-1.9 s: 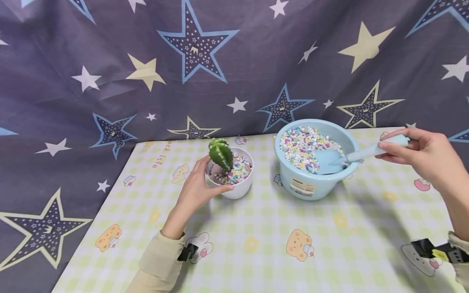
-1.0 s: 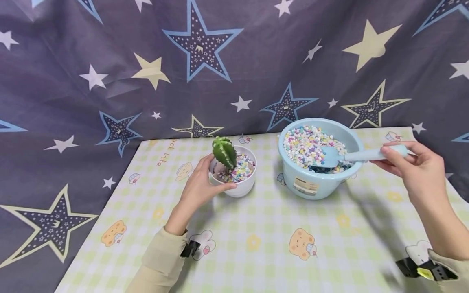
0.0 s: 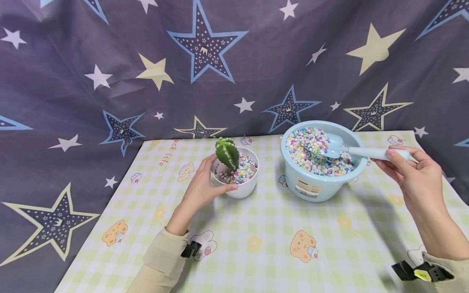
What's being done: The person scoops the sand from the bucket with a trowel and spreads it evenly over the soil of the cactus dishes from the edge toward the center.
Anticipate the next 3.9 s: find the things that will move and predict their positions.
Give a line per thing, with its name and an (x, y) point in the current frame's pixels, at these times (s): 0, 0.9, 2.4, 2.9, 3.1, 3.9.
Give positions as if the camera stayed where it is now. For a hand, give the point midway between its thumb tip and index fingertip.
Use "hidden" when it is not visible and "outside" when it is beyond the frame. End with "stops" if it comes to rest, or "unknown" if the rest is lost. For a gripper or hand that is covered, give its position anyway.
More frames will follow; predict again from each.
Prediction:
light blue plastic trowel: (356, 151) (354, 150) (337, 147) (321, 146) (312, 146) (289, 149)
right hand: (379, 151) (379, 150) (363, 143) (345, 140) (336, 139) (310, 136)

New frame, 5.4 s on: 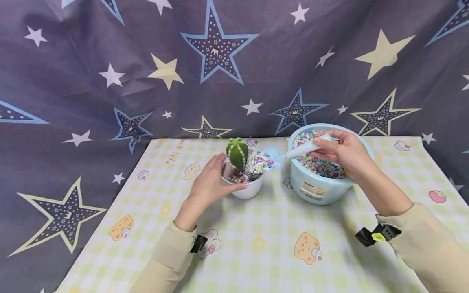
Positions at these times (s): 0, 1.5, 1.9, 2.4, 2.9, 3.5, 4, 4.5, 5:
light blue plastic trowel: (289, 155) (284, 156) (284, 156) (283, 158) (281, 159) (280, 159) (277, 160) stops
right hand: (307, 139) (301, 140) (300, 139) (297, 140) (296, 141) (294, 141) (290, 140) stops

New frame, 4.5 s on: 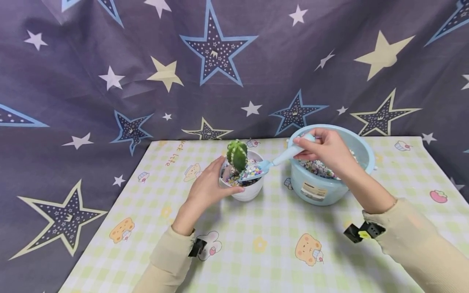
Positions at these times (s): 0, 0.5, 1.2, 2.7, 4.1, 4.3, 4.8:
light blue plastic trowel: (276, 161) (275, 162) (272, 163) (275, 161) (303, 148) (314, 141) (353, 134)
right hand: (290, 141) (287, 142) (285, 143) (289, 137) (323, 128) (338, 123) (378, 116)

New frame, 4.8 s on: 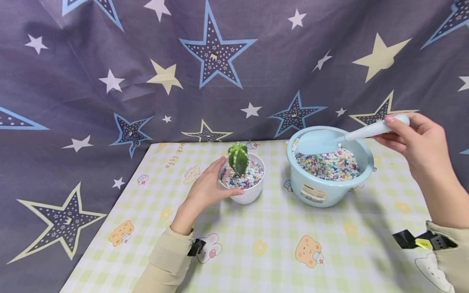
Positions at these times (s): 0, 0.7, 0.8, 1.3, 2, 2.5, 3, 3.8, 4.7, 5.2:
light blue plastic trowel: (352, 136) (384, 136) (385, 137) (374, 144) (381, 149) (379, 151) (364, 154) (369, 154) (368, 152) (372, 151)
right hand: (376, 119) (406, 112) (406, 110) (385, 111) (396, 130) (394, 137) (377, 143) (387, 143) (397, 143) (400, 142)

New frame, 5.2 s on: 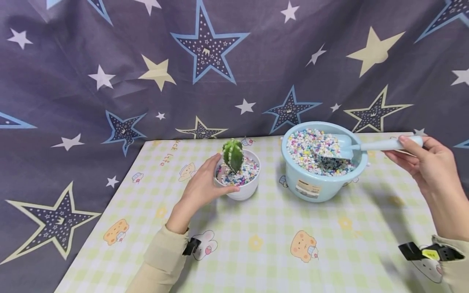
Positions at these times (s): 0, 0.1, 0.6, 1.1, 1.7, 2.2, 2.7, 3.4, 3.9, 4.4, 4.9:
light blue plastic trowel: (366, 146) (366, 146) (362, 146) (355, 144) (346, 144) (331, 145) (309, 144) (292, 150) (288, 154) (285, 155) (281, 157)
right hand: (393, 137) (393, 138) (391, 138) (383, 137) (372, 137) (357, 136) (334, 133) (315, 136) (308, 138) (305, 138) (301, 139)

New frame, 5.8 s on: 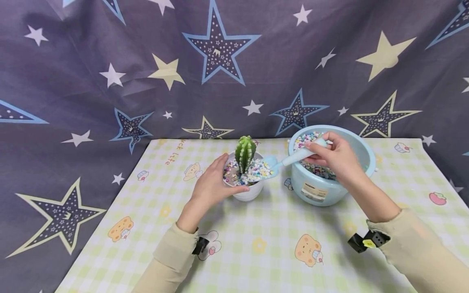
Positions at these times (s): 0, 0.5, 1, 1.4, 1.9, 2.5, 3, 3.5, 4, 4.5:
light blue plastic trowel: (284, 162) (284, 161) (282, 163) (282, 163) (281, 163) (280, 164) (277, 164) (274, 164) (270, 163) (274, 161)
right hand: (304, 144) (303, 145) (300, 144) (300, 144) (297, 144) (297, 144) (294, 145) (290, 145) (287, 141) (290, 136)

